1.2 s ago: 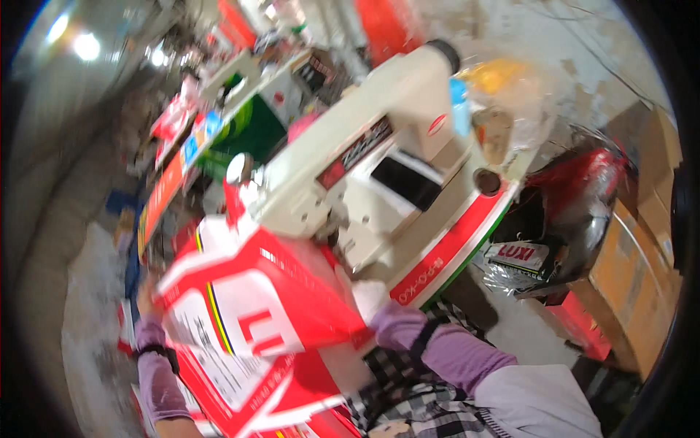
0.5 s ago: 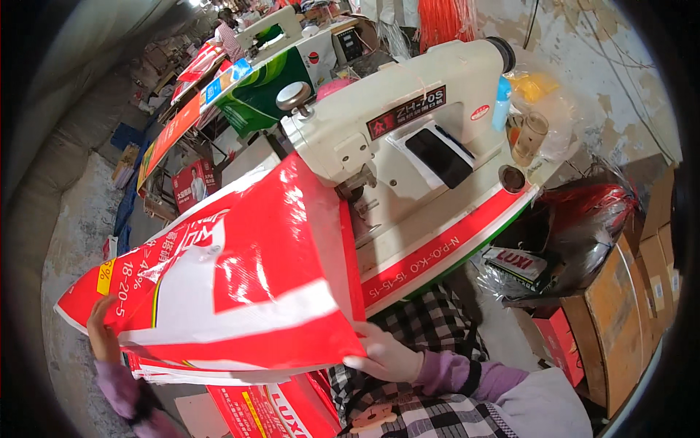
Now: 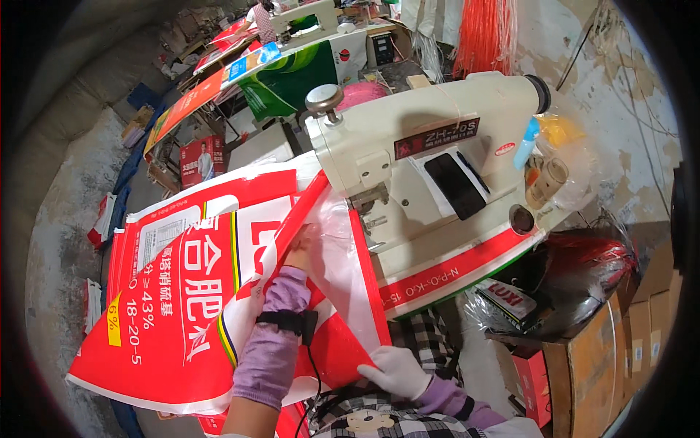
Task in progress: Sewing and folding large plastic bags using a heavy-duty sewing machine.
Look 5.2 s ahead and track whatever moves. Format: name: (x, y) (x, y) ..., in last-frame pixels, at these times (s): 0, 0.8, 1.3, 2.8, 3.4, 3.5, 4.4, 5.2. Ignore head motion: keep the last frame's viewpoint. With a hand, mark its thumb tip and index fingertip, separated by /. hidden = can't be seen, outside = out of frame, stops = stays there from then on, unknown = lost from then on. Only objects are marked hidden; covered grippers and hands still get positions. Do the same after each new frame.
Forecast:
red and white LUXI plastic bag: (224, 304) (242, 288) (208, 251) (196, 427) (204, 407) stops
left hand: (318, 240)/(315, 221) (215, 385)/(206, 361) (164, 329)/(162, 317) outside outside (273, 424)/(267, 422) (340, 365)/(342, 357) (342, 371)/(344, 362)
right hand: (359, 370)/(374, 372) (367, 334)/(365, 330) (269, 324)/(276, 323) (305, 362)/(301, 361) (380, 334)/(376, 329) (399, 330)/(397, 326) (404, 328)/(407, 327) (407, 333)/(407, 327)

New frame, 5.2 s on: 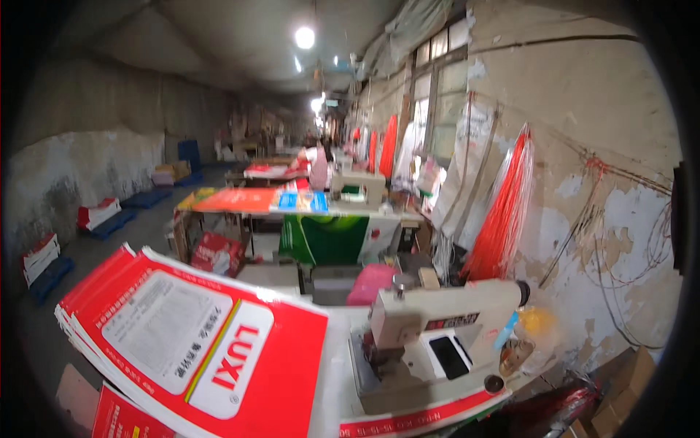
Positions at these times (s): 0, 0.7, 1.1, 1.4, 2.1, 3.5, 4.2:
red and white LUXI plastic bag: (202, 342) (202, 342) (202, 342) (204, 355) (209, 354) (187, 366) (213, 354)
left hand: outside outside outside/(322, 433) (316, 430)/(317, 430) (292, 420)/(291, 414) outside outside
right hand: outside outside outside outside (292, 436)/(300, 431) (359, 384)/(366, 376) (435, 368)/(456, 354)

